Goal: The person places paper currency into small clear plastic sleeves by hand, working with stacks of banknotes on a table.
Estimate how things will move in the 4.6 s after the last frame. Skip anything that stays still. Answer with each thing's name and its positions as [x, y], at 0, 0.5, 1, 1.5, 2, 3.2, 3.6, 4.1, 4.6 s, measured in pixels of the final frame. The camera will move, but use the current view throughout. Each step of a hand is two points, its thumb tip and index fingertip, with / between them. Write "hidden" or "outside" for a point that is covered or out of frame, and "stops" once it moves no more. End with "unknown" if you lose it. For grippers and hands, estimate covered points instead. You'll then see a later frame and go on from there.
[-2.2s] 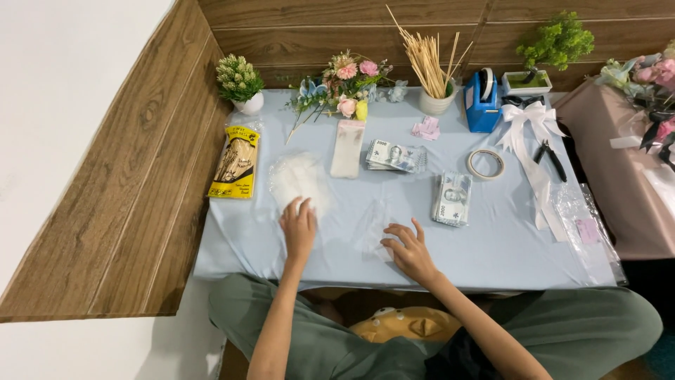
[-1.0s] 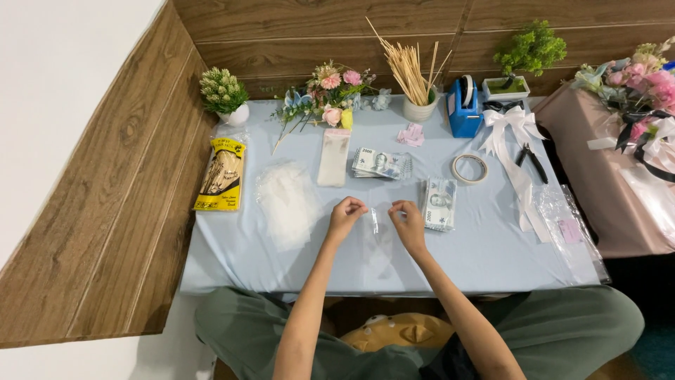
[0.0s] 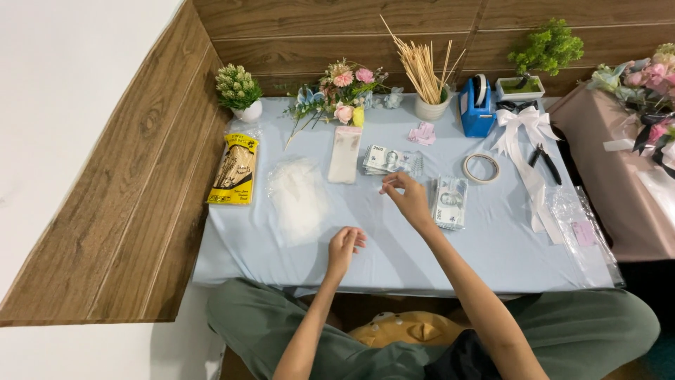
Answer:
clear plastic sleeve: [371, 214] [375, 218] [365, 220] [349, 225] [349, 226] [364, 239] [360, 237] [359, 233] [355, 229]
2000 rupiah banknote: [391, 159] [391, 159] [391, 159] [391, 159] [399, 181] [391, 247] [401, 246] [409, 240] [404, 241]
left hand: [354, 228]/[362, 231] [375, 213]/[368, 196] [361, 219]/[360, 213] [354, 224]/[352, 216] [357, 225]/[355, 218] [371, 236]/[371, 232] [367, 233]/[369, 230] [366, 227]/[368, 225] [366, 223]/[367, 222]
right hand: [384, 188]/[384, 181] [389, 191]/[390, 188] [406, 208]/[406, 203] [413, 188]/[416, 192] [419, 197]/[419, 197] [408, 245]/[409, 237] [421, 246]/[420, 239] [428, 249]/[430, 242] [422, 253]/[425, 240]

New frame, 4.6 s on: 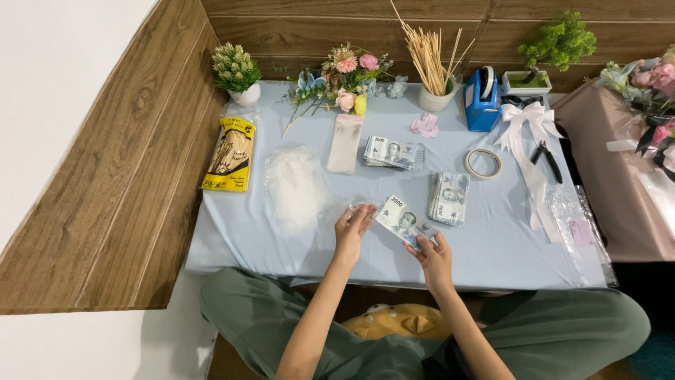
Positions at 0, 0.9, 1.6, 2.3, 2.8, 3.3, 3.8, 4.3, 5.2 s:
clear plastic sleeve: [353, 212] [353, 210] [353, 211] [354, 212] [352, 207] [352, 209] [358, 206] [366, 208] [367, 208]
2000 rupiah banknote: [405, 223] [407, 229] [407, 221] [405, 220] [403, 219] [397, 222] [393, 219] [387, 215] [376, 210]
left hand: [365, 206]/[366, 205] [360, 204]/[361, 202] [363, 207]/[365, 209] [365, 207]/[366, 209] [363, 206]/[363, 207] [370, 208]/[368, 208] [368, 207]/[368, 208] [383, 213]/[377, 215] [373, 204]/[363, 218]
right hand: [420, 238]/[423, 226] [426, 239]/[427, 226] [428, 230]/[429, 217] [424, 229]/[424, 215] [422, 233]/[423, 223] [415, 231]/[416, 219] [411, 229]/[411, 219] [405, 225]/[406, 218] [403, 224]/[408, 217]

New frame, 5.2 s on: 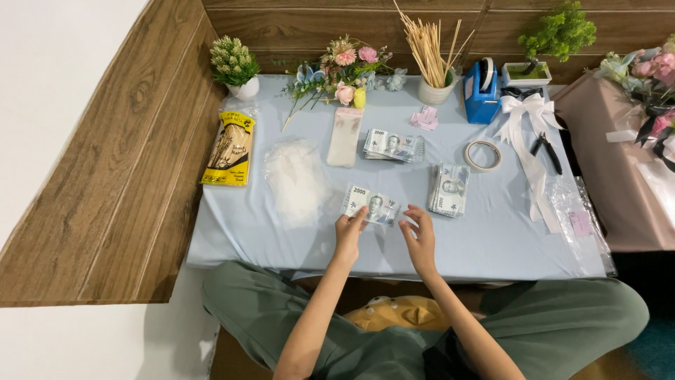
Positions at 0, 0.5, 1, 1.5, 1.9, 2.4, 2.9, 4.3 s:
left hand: [371, 200]/[361, 214] [374, 200]/[365, 213] [368, 199]/[357, 214] [365, 197]/[354, 219] [361, 196]/[352, 213] [362, 198]/[360, 202] [369, 204]/[361, 200] [386, 205]/[379, 203]
right hand: [402, 220]/[406, 213] [399, 211]/[388, 211] [379, 218]/[379, 220] [381, 220]/[379, 222] [393, 213]/[392, 201] [392, 211]/[390, 209] [393, 216]/[392, 213] [398, 210]/[400, 214]

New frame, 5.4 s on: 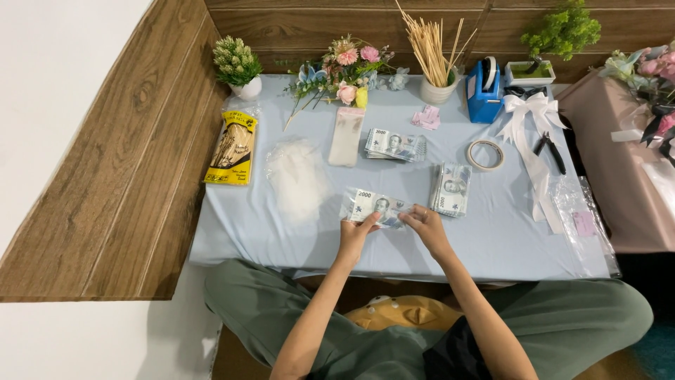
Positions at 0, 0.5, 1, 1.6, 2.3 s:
left hand: [382, 209]/[372, 203] [381, 213]/[372, 204] [384, 212]/[372, 201] [382, 214]/[369, 202] [370, 204]/[359, 196]

